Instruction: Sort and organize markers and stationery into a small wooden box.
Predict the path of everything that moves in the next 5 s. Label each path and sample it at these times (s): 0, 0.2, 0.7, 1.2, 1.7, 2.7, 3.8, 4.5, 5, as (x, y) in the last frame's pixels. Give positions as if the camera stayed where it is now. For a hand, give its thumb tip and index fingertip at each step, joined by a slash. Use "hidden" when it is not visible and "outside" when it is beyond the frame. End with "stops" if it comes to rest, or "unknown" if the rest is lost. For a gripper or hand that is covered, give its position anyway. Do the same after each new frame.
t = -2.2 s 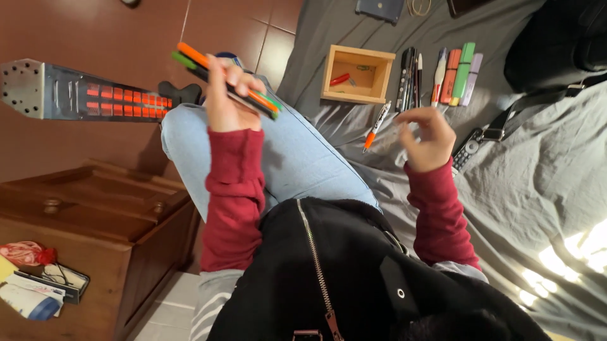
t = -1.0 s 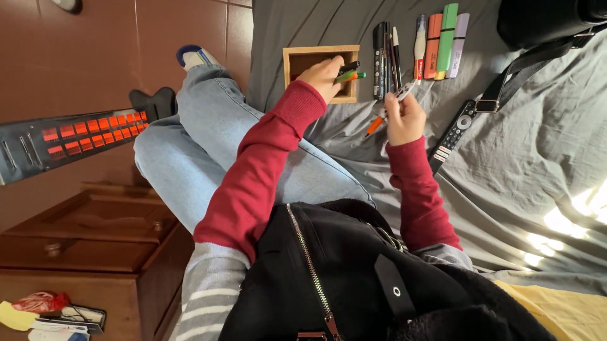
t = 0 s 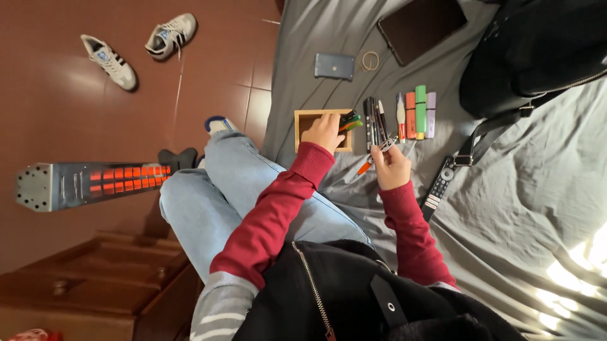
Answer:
bunch of green, orange and black markers: (348, 122) (345, 127) (305, 123) stops
white pen with orange grip: (377, 156) (374, 156) (341, 133) (287, 126) (284, 119) (284, 119) (295, 120) (293, 111) (295, 113)
thin black and white pen: (382, 118) (382, 118) (382, 118) (382, 118) (383, 115) (280, 125) hidden hidden hidden
thick black marker: (370, 122) (370, 122) (370, 122) (370, 122) (370, 122) (370, 122) (360, 108) (321, 114) (332, 117)
bunch of dark pencils: (377, 124) (377, 124) (377, 124) (377, 124) (377, 124) (377, 124) hidden hidden (386, 107)
left hand: (343, 136)/(336, 118) (333, 138)/(329, 128) (278, 132)/(280, 126) (279, 145)/(280, 138) (282, 145)/(283, 139) (293, 127)/(287, 117) (302, 124)/(296, 119) (297, 116)/(293, 107) (302, 124)/(293, 107)
right hand: (375, 148)/(377, 151) (375, 148)/(374, 152) (354, 125)/(353, 124) (296, 128)/(304, 122) (382, 131)/(391, 130) (344, 127)/(345, 123) (351, 105)/(354, 106) (347, 98)/(357, 94) (377, 120)/(391, 117)

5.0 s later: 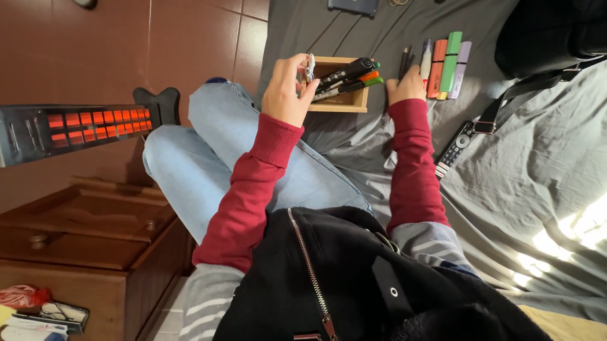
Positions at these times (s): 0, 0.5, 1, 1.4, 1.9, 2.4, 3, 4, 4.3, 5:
bunch of dark pencils: (406, 64) (337, 109) (269, 145) (266, 207) (282, 191) (308, 186) (260, 180) (194, 231) (205, 238) (228, 208)
left hand: (315, 83)/(306, 61) (346, 119)/(345, 99) (310, 117)/(312, 124) (319, 130)/(322, 124) (316, 134)/(314, 131) (306, 139)/(306, 119) (285, 126)/(289, 120) (263, 133)/(266, 126) (251, 145)/(249, 135) (260, 147)/(245, 127)
right hand: (394, 80)/(409, 76) (340, 117)/(341, 109) (360, 110)/(353, 81) (335, 119)/(330, 103) (357, 117)/(357, 101) (319, 146)/(327, 114) (395, 7)/(397, 4) (368, 54)/(372, 33) (263, 162)/(248, 109) (255, 149)/(254, 140)

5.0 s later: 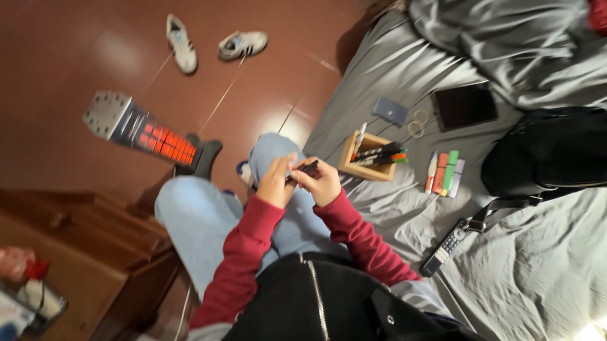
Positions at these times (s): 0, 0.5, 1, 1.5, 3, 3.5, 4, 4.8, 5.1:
bunch of dark pencils: (303, 170) (296, 156) (296, 164) (297, 193) (308, 180) (308, 189) (394, 134) (362, 123) (364, 122)
white and red correction pen: (432, 171) (432, 171) (432, 171) (432, 171) (432, 171) (432, 171) (432, 171) (436, 152) (432, 161)
tan rubber band: hidden hidden hidden hidden (325, 171) (328, 187) hidden hidden hidden
left hand: (296, 177)/(292, 157) (289, 160)/(290, 178) (283, 160)/(292, 174) (293, 191)/(295, 201) (292, 184)/(301, 187) (292, 199)/(295, 203) (359, 144)/(360, 118) (359, 136)/(357, 127) (362, 137)/(358, 119)
right hand: (295, 174)/(296, 168) (293, 187)/(295, 188) (309, 162)/(317, 137) (303, 201)/(291, 175) (306, 182)/(322, 142) (312, 208)/(308, 192) (391, 140)/(396, 127) (431, 152)/(441, 145) (433, 160)/(444, 150)

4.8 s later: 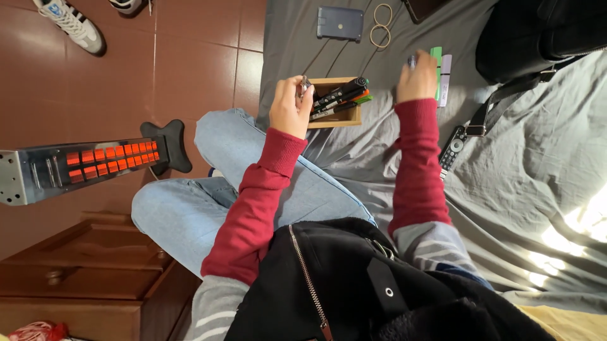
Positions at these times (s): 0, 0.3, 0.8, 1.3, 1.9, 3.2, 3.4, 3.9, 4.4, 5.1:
bunch of green, orange and black markers: (343, 104) (343, 104) (343, 104) (343, 104) (343, 104) (345, 100) (363, 102) (363, 102) (363, 102) (381, 110)
white and red correction pen: (413, 63) (411, 75) (332, 106) (309, 93) (305, 100) (303, 107) (309, 109) stops
bunch of pastel highlighters: (440, 76) (440, 76) (440, 76) (440, 76) (440, 76) (440, 76) (440, 76) (452, 74) (454, 92) (443, 89)
left hand: (312, 90)/(304, 80) (315, 91)/(302, 71) (309, 94)/(297, 75) (309, 110)/(297, 79) (312, 104)/(290, 70) (311, 95)/(298, 69) (312, 98)/(286, 69) (289, 113)/(261, 89) (365, 124)/(388, 81) (362, 122)/(373, 110)
right hand: (406, 67)/(416, 54) (410, 76)/(421, 58) (346, 97)/(341, 81) (308, 102)/(315, 74) (323, 102)/(311, 85) (344, 78)/(348, 59) (416, 51)/(426, 39) (435, 82)/(465, 67) (445, 80)/(457, 67) (428, 75)/(441, 67)

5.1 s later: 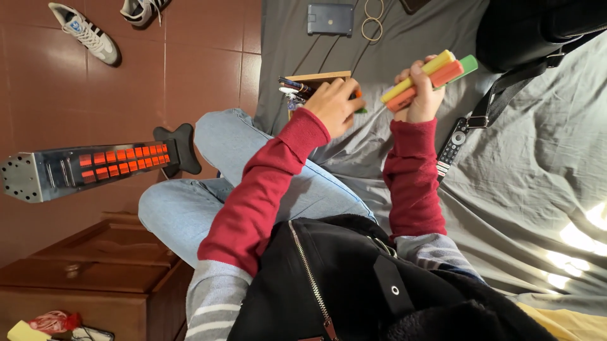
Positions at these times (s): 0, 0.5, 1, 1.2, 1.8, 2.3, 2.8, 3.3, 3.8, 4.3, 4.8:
bunch of green, orange and black markers: (357, 102) (340, 108) (334, 105) (333, 101) (313, 88) (313, 88) (313, 88) (313, 88) (313, 88) (304, 93) (300, 97)
thick black marker: (326, 92) (326, 92) (326, 92) (326, 92) (326, 92) (326, 92) (326, 92) (326, 92) (303, 98) (244, 88) (232, 102)
bunch of pastel highlighters: (429, 81) (364, 63) (356, 65) (346, 76) (330, 89) (330, 89) (330, 89) (330, 89) (330, 89) (306, 95) (295, 97)
left hand: (351, 118)/(361, 106) (332, 118)/(332, 109) (331, 110)/(328, 90) (327, 101)/(327, 85) (343, 82)/(356, 49) (325, 53)/(312, 23) (320, 99)/(306, 67) (296, 100)/(283, 73) (295, 90)/(290, 83) (224, 101)/(205, 95) (199, 109)/(183, 105)
right hand: (415, 68)/(429, 60) (346, 65)/(355, 54) (331, 74)/(347, 57) (330, 73)/(348, 60) (366, 78)/(366, 58) (392, 66)/(382, 46) (344, 71)/(334, 49) (354, 75)/(354, 58) (322, 98)/(322, 83) (317, 86)/(315, 74) (306, 95)/(292, 78)

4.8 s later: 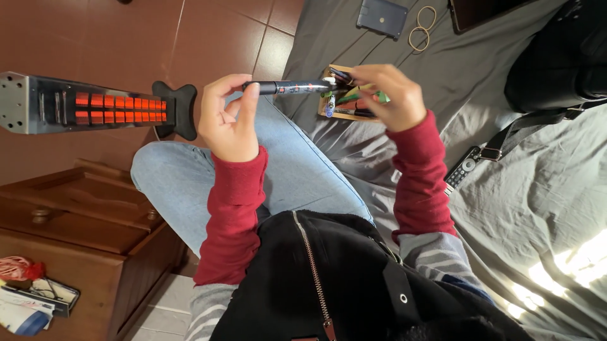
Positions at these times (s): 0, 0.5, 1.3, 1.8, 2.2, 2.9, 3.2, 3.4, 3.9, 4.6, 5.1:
bunch of green, orange and black markers: (353, 99) (357, 100) (368, 112) (362, 92) (360, 91) (350, 92) (342, 109) stops
thick black marker: (288, 87) (288, 88) (303, 92) (304, 93) (303, 96) (296, 94) (301, 96) (319, 104) hidden hidden hidden
bunch of pastel highlighters: (362, 100) (361, 97) (362, 100) (362, 100) (362, 100) (362, 100) (362, 100) (364, 113) (390, 103) (393, 105) hidden
left hand: (255, 87)/(241, 79) (238, 86)/(229, 80) (272, 96)/(256, 86) (272, 98)/(256, 88) (269, 99)/(254, 89) (263, 99)/(247, 91) (269, 100)/(254, 91) (296, 107)/(283, 96) (371, 110)/(370, 101) (370, 110)/(374, 104) (374, 111)/(375, 111)
right hand: (360, 98)/(353, 78) (376, 101)/(373, 91) (374, 126)/(371, 110) (374, 124)/(383, 110) (349, 117)/(349, 104) (363, 87)/(364, 74) (348, 99)/(343, 80) (366, 102)/(360, 87) (363, 123)/(374, 119) (373, 119)/(379, 116) (367, 114)/(372, 97)

